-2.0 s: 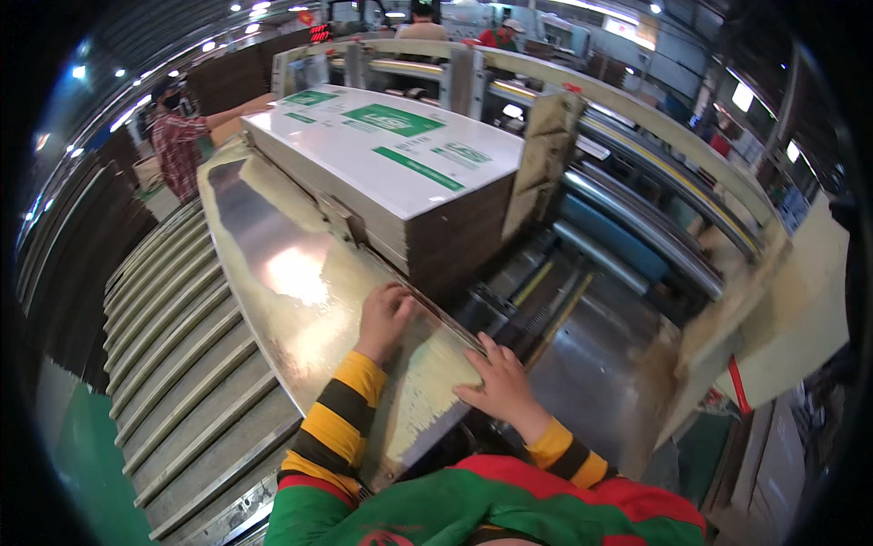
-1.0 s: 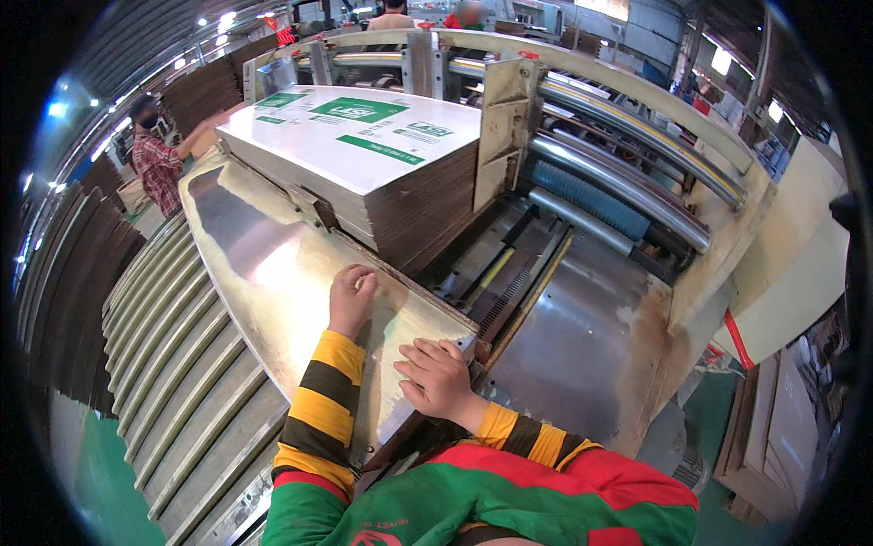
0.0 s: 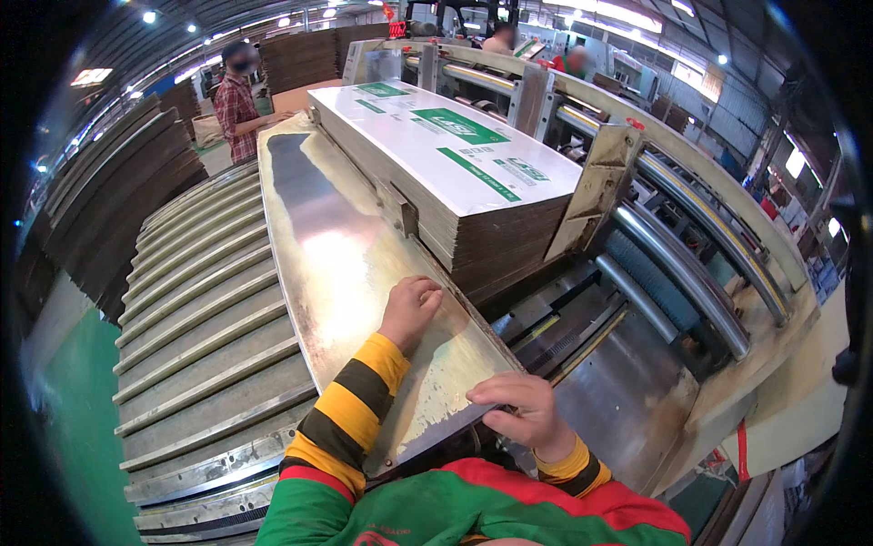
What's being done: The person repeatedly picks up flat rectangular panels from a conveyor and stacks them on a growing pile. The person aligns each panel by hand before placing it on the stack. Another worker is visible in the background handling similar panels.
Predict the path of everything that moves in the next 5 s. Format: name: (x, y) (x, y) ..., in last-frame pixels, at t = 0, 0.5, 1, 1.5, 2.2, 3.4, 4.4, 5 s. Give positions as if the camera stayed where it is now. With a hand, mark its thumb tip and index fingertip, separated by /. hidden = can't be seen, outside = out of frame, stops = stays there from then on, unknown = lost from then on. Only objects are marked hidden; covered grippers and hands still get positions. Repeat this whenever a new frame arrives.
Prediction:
left hand: (439, 293)/(435, 289) (434, 293)/(431, 288) (435, 296)/(432, 290) (435, 297)/(434, 292) (446, 309)/(443, 304) (450, 312)/(447, 307) stops
right hand: (486, 419)/(481, 399) outside/(774, 514) outside/(765, 511) (709, 501)/(789, 451) (442, 428)/(443, 420) (448, 432)/(448, 429) stops

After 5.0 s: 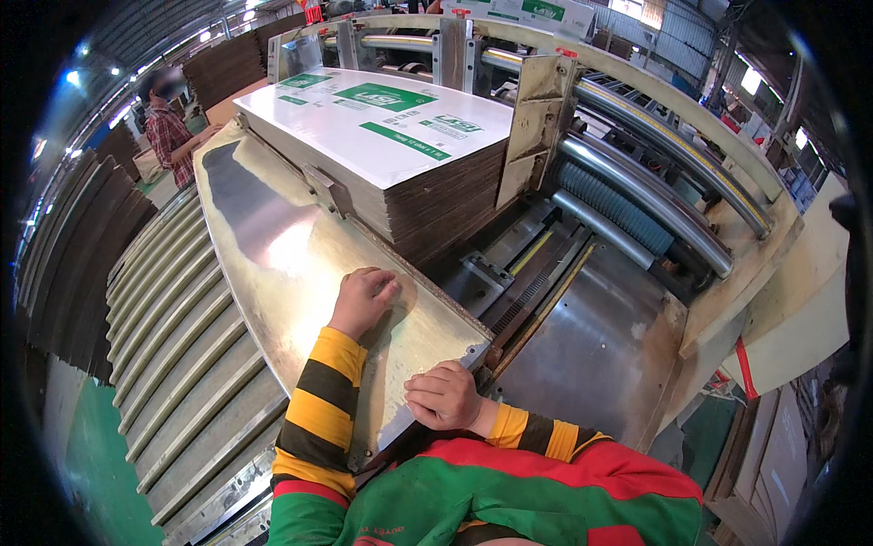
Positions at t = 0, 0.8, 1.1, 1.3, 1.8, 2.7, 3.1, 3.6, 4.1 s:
right hand: (412, 401)/(414, 398) (462, 271)/(456, 265) (464, 121)/(476, 108) (456, 60)/(471, 41) (493, 123)/(514, 120) (496, 132)/(502, 137) (448, 161)/(454, 148) (423, 357)/(421, 320) (425, 340)/(428, 331)

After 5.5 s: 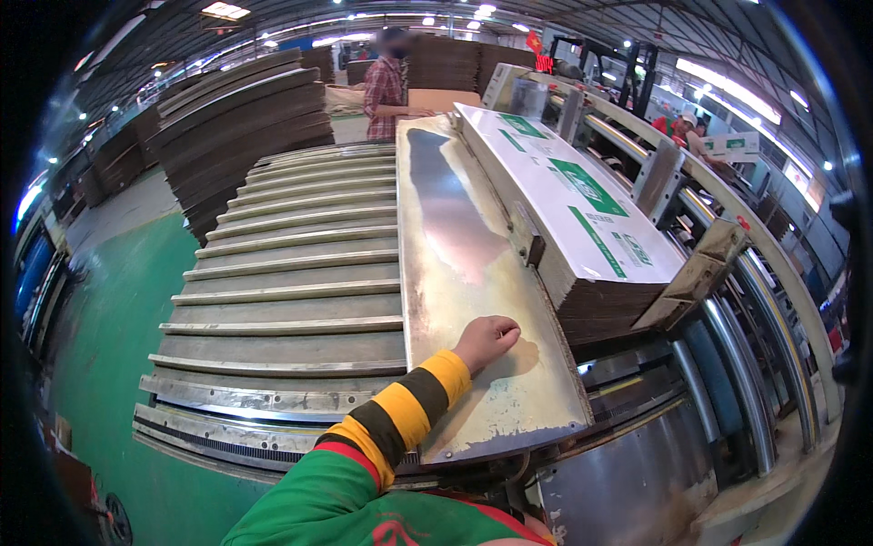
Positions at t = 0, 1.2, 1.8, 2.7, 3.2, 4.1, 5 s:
right hand: (505, 502)/(506, 493) (499, 540)/(506, 529) (484, 535)/(488, 524) outside outside outside outside

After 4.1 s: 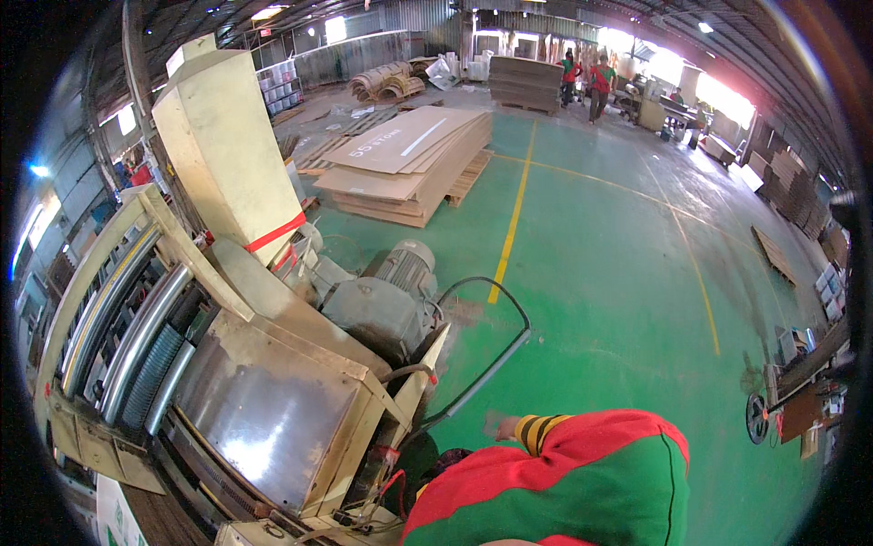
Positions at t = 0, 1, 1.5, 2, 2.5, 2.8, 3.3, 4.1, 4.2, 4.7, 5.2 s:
right hand: (494, 442)/(503, 436) (427, 447)/(427, 441) outside outside outside outside outside stops

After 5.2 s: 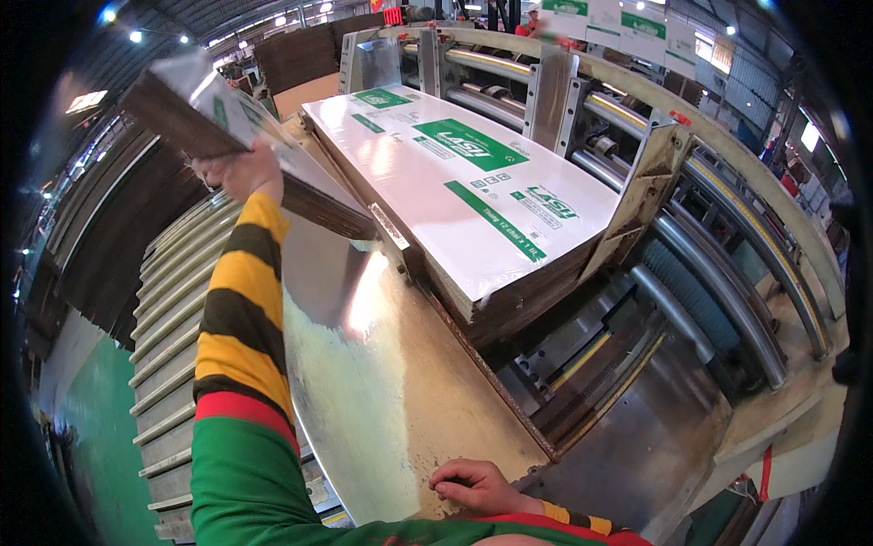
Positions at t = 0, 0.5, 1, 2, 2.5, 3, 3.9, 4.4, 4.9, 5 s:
bundle of white and green printed cardboard panels: (245, 143) (207, 165) (337, 147) (402, 169) (469, 169) (449, 162) stops
left hand: (255, 143)/(195, 169) (167, 242)/(170, 267) (342, 245)/(348, 236) (283, 265)/(300, 261) (454, 248)/(423, 258) (491, 255)/(438, 257) (466, 319)/(445, 285) (442, 325)/(422, 294) (497, 353)/(468, 299) (499, 357)/(467, 298)
right hand: (438, 490)/(429, 482) (434, 480)/(426, 476) (434, 481)/(425, 476) (504, 233)/(530, 209) (565, 325)/(582, 293) (465, 457)/(469, 425) (533, 332)/(534, 301) (552, 190)/(565, 182) (568, 164)/(585, 162) (568, 184)/(587, 184)

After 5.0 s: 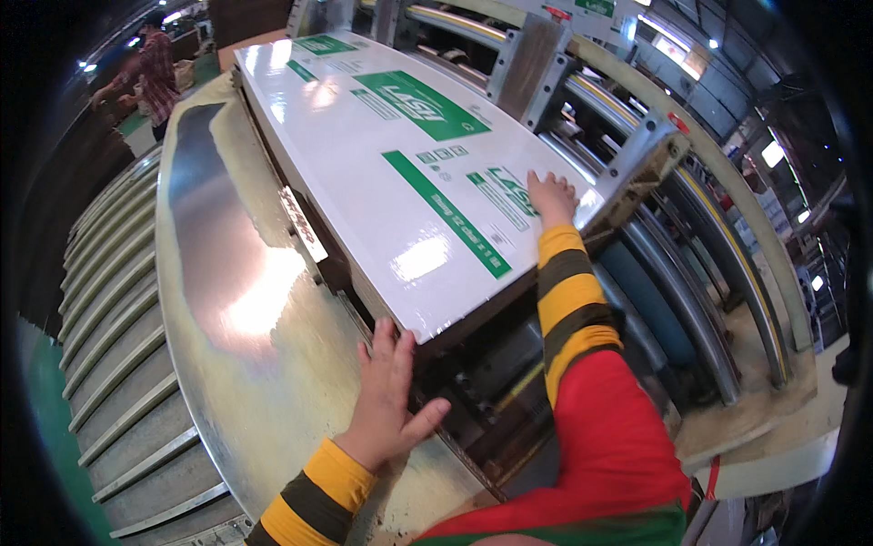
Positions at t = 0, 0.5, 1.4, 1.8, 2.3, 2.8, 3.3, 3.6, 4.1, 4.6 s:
left hand: (443, 400)/(402, 326) (450, 396)/(405, 324) (431, 370)/(417, 305) (413, 378)/(401, 340) (397, 434)/(387, 414) (338, 416)/(322, 392) (250, 457)/(215, 425) (253, 471)/(207, 435) (273, 483)/(220, 447) (296, 485)/(258, 453)
right hand: (531, 171)/(551, 172) (528, 172)/(550, 171) (521, 218)/(525, 208) (413, 472)/(422, 432) (408, 474)/(417, 444) (405, 478)/(413, 451) (386, 460)/(397, 400) (185, 273)/(233, 143) (196, 149)/(259, 93) (213, 151)/(257, 103)

